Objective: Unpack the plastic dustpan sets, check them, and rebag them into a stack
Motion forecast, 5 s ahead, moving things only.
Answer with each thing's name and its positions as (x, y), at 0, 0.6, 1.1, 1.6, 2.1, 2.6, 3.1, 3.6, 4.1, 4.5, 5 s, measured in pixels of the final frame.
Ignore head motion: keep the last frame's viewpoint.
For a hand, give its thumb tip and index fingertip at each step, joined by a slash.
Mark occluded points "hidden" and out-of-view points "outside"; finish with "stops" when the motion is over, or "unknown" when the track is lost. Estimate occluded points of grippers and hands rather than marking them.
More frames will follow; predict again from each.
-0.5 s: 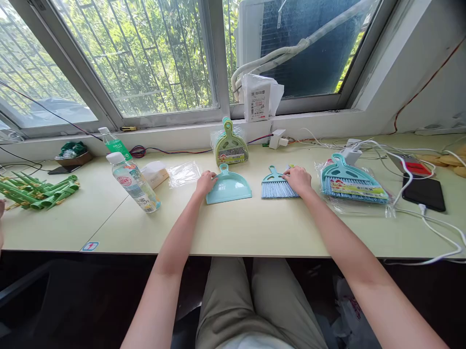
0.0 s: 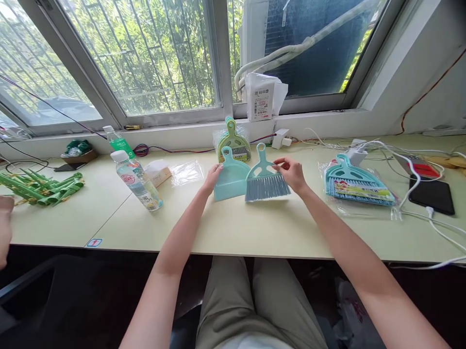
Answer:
teal plastic dustpan: (231, 178) (256, 198) (253, 194) (242, 177) (249, 176) (251, 171) (249, 177) (249, 178) (252, 169) stops
teal hand brush: (265, 179) (255, 196) (253, 193) (242, 177) (247, 175) (250, 169) (247, 176) (247, 176) (250, 168) (255, 173) (254, 169)
colorful paper label: (292, 175) (292, 175) (292, 175) (284, 175) (254, 178) (257, 176) (254, 179) (254, 180) (260, 172) stops
clear plastic bag: (186, 174) (186, 174) (186, 174) (186, 174) (186, 174) (186, 174) (185, 171) (195, 169) (211, 165) (217, 162) (241, 156)
left hand: (225, 165)/(227, 167) (254, 181)/(255, 183) (250, 182)/(250, 185) (237, 176)/(236, 172) (246, 175)/(239, 176) (246, 177)/(240, 166) (200, 175)/(201, 178) (195, 177)/(202, 174) (216, 169)/(221, 165) (217, 167)/(222, 163) (242, 172)/(239, 161)
right hand: (270, 164)/(272, 166) (256, 181)/(254, 184) (254, 175)/(254, 179) (282, 176)/(281, 177) (244, 181)/(248, 172) (257, 176)/(261, 172) (257, 181)/(260, 177) (256, 181)/(259, 178) (262, 172)/(264, 169) (266, 176)/(268, 172) (261, 176)/(264, 173)

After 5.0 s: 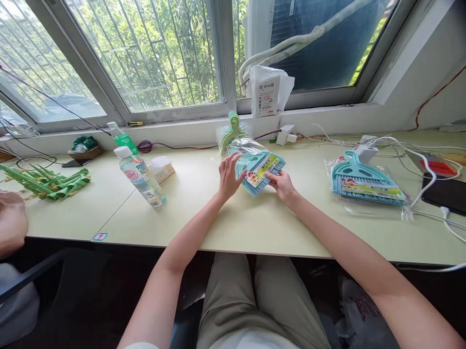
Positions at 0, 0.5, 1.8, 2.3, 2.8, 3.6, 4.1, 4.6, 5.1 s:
teal plastic dustpan: (258, 168) (261, 159) (242, 163) (250, 168) (253, 167) (260, 160) (251, 150) (234, 146) (236, 151)
teal hand brush: (257, 166) (260, 157) (242, 162) (249, 166) (253, 165) (261, 159) (251, 150) (234, 146) (236, 151)
colorful paper label: (263, 171) (267, 167) (244, 168) (252, 172) (258, 174) (260, 169) (250, 162) (236, 157) (238, 161)
clear plastic bag: (244, 151) (255, 150) (243, 164) (251, 169) (255, 167) (260, 162) (251, 153) (235, 148) (237, 153)
left hand: (245, 168)/(243, 157) (255, 173)/(257, 171) (227, 165)/(232, 164) (240, 173)/(243, 175) (247, 182)/(246, 176) (248, 176)/(236, 158) (231, 165)/(224, 154) (224, 174)/(224, 171) (234, 178)/(237, 179)
right hand: (264, 173)/(268, 170) (266, 168)/(270, 168) (276, 173)/(269, 161) (272, 165)/(273, 169) (273, 166)/(275, 171) (272, 170)/(276, 170) (264, 160)/(266, 160) (250, 155)/(261, 150) (313, 173)/(324, 165)

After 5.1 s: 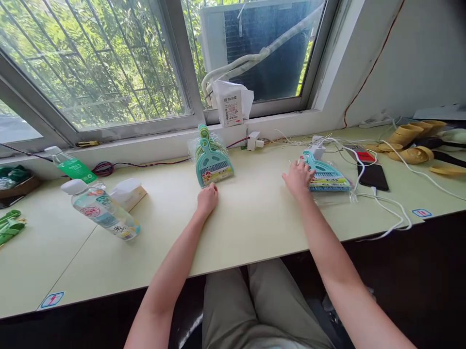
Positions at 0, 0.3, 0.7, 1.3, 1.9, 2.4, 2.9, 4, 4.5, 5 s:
teal plastic dustpan: (213, 165) (214, 171) (213, 155) stops
teal hand brush: (213, 165) (214, 170) (213, 155) stops
colorful paper label: (216, 174) (218, 177) (219, 162) (220, 168) stops
clear plastic bag: (213, 167) (215, 172) (214, 156) stops
teal plastic dustpan: (324, 174) (324, 175) (319, 176) (256, 177) (215, 180) (232, 183) (239, 180) (229, 188) (241, 193) (215, 192)
teal hand brush: (323, 174) (322, 174) (317, 174) (254, 176) (214, 178) (230, 181) (237, 178) (229, 188) (237, 192) (251, 191)
colorful paper label: (329, 181) (329, 183) (323, 183) (268, 180) (220, 190) (238, 192) (247, 186) (278, 174) stops
clear plastic bag: (326, 176) (325, 177) (320, 177) (261, 179) (216, 182) (230, 181) (161, 178) (174, 184) stops
left hand: (214, 192)/(218, 192) (223, 192)/(228, 188) (215, 170)/(224, 166) (230, 181)/(235, 180) (201, 181)/(205, 182) (213, 180)/(218, 182) (165, 190)/(157, 188) (214, 178)/(217, 180) (227, 180)/(231, 186) (203, 183)/(207, 188)
right hand: (284, 176)/(291, 167) (300, 175)/(301, 170) (295, 173)/(296, 171) (245, 192)/(245, 192) (239, 177)/(239, 182) (239, 183)/(244, 179) (247, 181)/(252, 178) (250, 171)/(251, 167) (241, 180)/(242, 186) unknown

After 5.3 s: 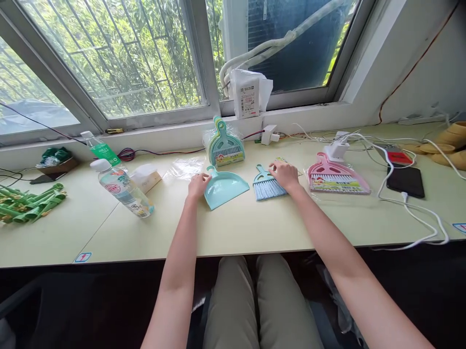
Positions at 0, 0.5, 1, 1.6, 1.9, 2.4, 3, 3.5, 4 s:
teal plastic dustpan: (224, 188) (218, 180) (252, 197) (246, 197) (246, 192) (231, 174) (233, 175) (234, 175) (240, 176)
teal hand brush: (267, 184) (265, 181) (250, 194) (245, 195) (245, 191) (232, 174) (234, 176) (234, 175) (239, 174)
colorful paper label: (281, 163) (281, 163) (281, 163) (281, 163) (281, 163) (265, 174) (254, 195) (249, 185) (246, 185)
left hand: (210, 176)/(209, 178) (204, 169)/(205, 171) (246, 180)/(248, 181) (243, 181)/(242, 182) (239, 184)/(240, 186) (227, 176)/(226, 170) (228, 176)/(226, 172) (232, 177)/(226, 170) (240, 187)/(235, 175)
right hand: (269, 171)/(269, 172) (264, 166)/(266, 165) (247, 178)/(250, 168) (243, 182)/(243, 181) (259, 164)/(254, 168) (269, 174)/(269, 172) (260, 181)/(257, 178) (257, 177)/(261, 177) (252, 177)/(256, 177)

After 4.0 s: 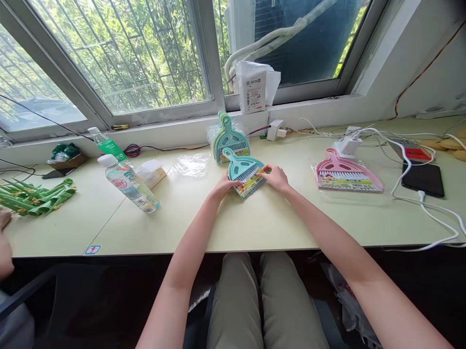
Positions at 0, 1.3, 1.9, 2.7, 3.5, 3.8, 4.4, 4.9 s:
teal plastic dustpan: (245, 173) (252, 166) (252, 168) (247, 167) (251, 163) (246, 165) (247, 162) (250, 160)
teal hand brush: (244, 171) (250, 164) (250, 166) (245, 165) (249, 161) (245, 164) (245, 160) (249, 158)
colorful paper label: (253, 181) (258, 170) (256, 171) (253, 172) (256, 168) (251, 172) (251, 169) (254, 169)
clear plastic bag: (191, 165) (191, 170) (187, 179) (189, 173) (213, 146) (227, 144) (239, 149) (247, 155)
left hand: (246, 183)/(241, 171) (210, 179)/(209, 170) (205, 181)/(209, 176) (195, 179)/(200, 175) (211, 167)/(220, 156) (220, 170)/(231, 162) (234, 167)/(235, 159) (242, 173)/(244, 170)
right hand: (258, 174)/(262, 174) (256, 171)/(257, 170) (256, 172)/(256, 171) (253, 172)/(253, 171) (256, 169)/(255, 168) (252, 172)/(251, 169) (251, 169)/(252, 168) (253, 170)/(255, 169)

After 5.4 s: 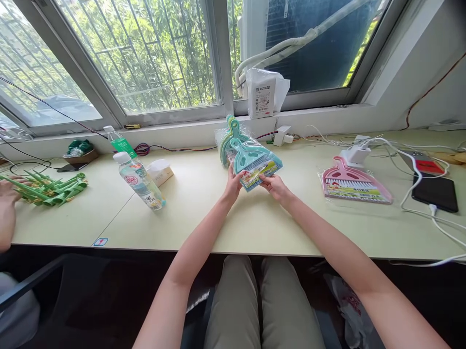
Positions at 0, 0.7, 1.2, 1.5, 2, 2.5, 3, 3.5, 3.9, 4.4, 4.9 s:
teal plastic dustpan: (255, 163) (259, 160) (261, 160) (256, 158) (263, 157) (260, 157) (259, 159) (248, 157) (243, 163) (253, 171) (258, 171)
teal hand brush: (253, 161) (257, 158) (260, 159) (255, 157) (262, 155) (259, 156) (257, 158) (247, 156) (243, 162) (252, 170) (257, 169)
colorful paper label: (259, 172) (263, 170) (263, 171) (260, 168) (266, 165) (265, 166) (262, 168) (252, 165) (247, 170) (255, 180) (261, 178)
clear plastic bag: (253, 160) (259, 161) (261, 162) (257, 160) (264, 159) (261, 159) (259, 161) (249, 159) (245, 165) (253, 173) (259, 173)
left hand: (246, 170)/(238, 159) (253, 175)/(252, 169) (256, 176)/(253, 168) (251, 173)/(249, 166) (251, 170)/(255, 168) (250, 170)/(248, 165) (252, 172)/(248, 165) (241, 169)/(239, 164) (237, 174)/(237, 170) (247, 181)/(247, 178) (254, 179)/(245, 169)
right hand: (258, 174)/(261, 172) (263, 170)/(262, 169) (278, 160)/(273, 166) (268, 165)/(266, 164) (270, 168)/(274, 163) (266, 171)/(270, 165) (265, 171)/(268, 167) (264, 170)/(261, 168) (269, 171)/(264, 167) (269, 173)/(272, 159) (273, 173)/(275, 170)

